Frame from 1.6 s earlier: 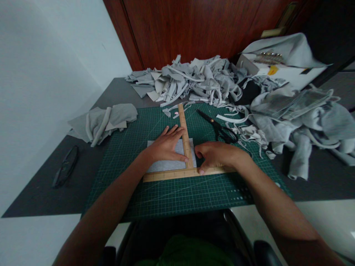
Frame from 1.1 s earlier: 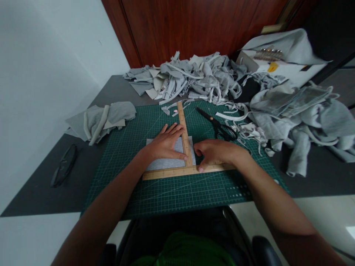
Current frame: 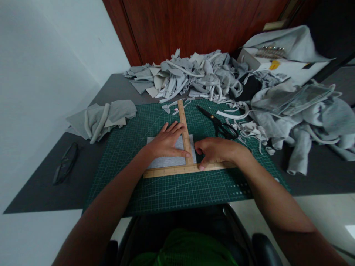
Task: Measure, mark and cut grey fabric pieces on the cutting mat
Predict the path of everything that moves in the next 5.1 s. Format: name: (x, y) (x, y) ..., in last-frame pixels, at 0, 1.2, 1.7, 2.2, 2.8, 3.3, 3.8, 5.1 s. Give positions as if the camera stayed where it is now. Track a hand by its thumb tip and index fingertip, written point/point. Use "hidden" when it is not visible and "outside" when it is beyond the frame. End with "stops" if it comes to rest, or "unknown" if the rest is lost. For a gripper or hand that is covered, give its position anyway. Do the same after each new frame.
pale blue tailor's chalk: hidden hidden hidden hidden (204, 151) (201, 148) (197, 131) (191, 133)
right hand: (202, 170)/(200, 157) (203, 170)/(201, 158) (203, 170)/(201, 158) (203, 170)/(202, 158) (198, 168)/(201, 157) (197, 160)/(195, 154) (193, 133)/(193, 129) (190, 130)/(190, 133)

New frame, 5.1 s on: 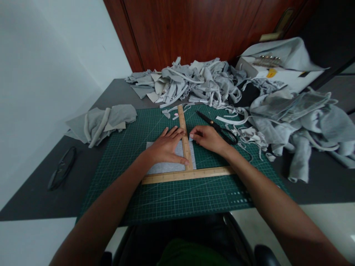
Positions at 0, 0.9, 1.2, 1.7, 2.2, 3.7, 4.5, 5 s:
right hand: (190, 136)/(190, 138) (189, 137)/(189, 138) (189, 136)/(191, 137) (189, 139)/(192, 140) (192, 138)/(194, 139) (190, 138)/(193, 134) (185, 142)/(193, 140) (193, 174)/(197, 163)

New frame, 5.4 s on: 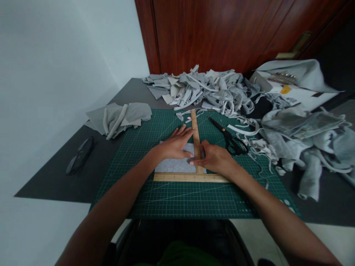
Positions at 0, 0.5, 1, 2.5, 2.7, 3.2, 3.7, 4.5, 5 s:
short wooden ruler: (196, 139) (206, 133) (206, 133) (201, 129) (201, 129) (199, 130) (176, 141) (177, 152) (177, 150)
left hand: (191, 157)/(197, 131) (190, 157)/(195, 131) (178, 124)/(177, 114) (183, 127)/(182, 124) (183, 127)/(182, 124) (178, 124)/(181, 118) (179, 124)/(178, 125) (154, 146)/(154, 140) (152, 154)/(154, 141)
right hand: (191, 162)/(201, 152) (212, 150)/(217, 148) (213, 148)/(219, 153) (217, 144)/(219, 149) (217, 145)/(219, 148) (213, 142)/(216, 149) (203, 145)/(210, 154) (208, 155)/(209, 150) (208, 152)/(211, 151)

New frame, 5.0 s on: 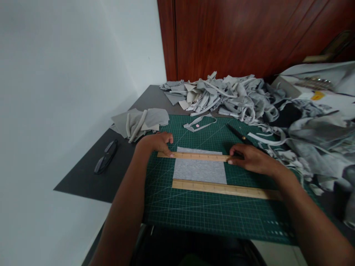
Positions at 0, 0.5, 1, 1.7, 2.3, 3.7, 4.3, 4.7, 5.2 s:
left hand: (170, 158)/(171, 145) (170, 156)/(170, 144) (170, 155)/(170, 144) (170, 155)/(170, 144) (170, 154)/(169, 144) (164, 153)/(165, 144) stops
right hand: (228, 160)/(230, 159) (231, 160)/(231, 155) (234, 159)/(234, 156) (246, 160)/(242, 150) (242, 163)/(237, 155) (240, 162)/(240, 160) (241, 161)/(240, 160) (240, 160)/(240, 158) (243, 161)/(241, 156)

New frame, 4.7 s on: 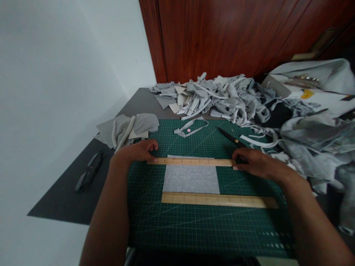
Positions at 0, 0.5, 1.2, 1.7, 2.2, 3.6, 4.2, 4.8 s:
left hand: (155, 162)/(156, 152) (154, 161)/(155, 151) (154, 160)/(155, 151) (155, 160)/(155, 153) (157, 148)/(154, 150) (198, 166)/(202, 167) stops

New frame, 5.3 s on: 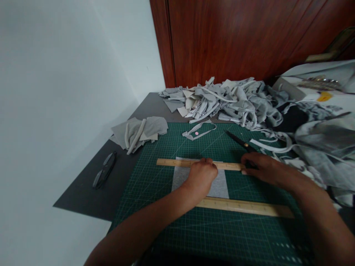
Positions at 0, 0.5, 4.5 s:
right hand: (243, 170)/(245, 171) (242, 169)/(240, 162) (197, 158)/(193, 162)

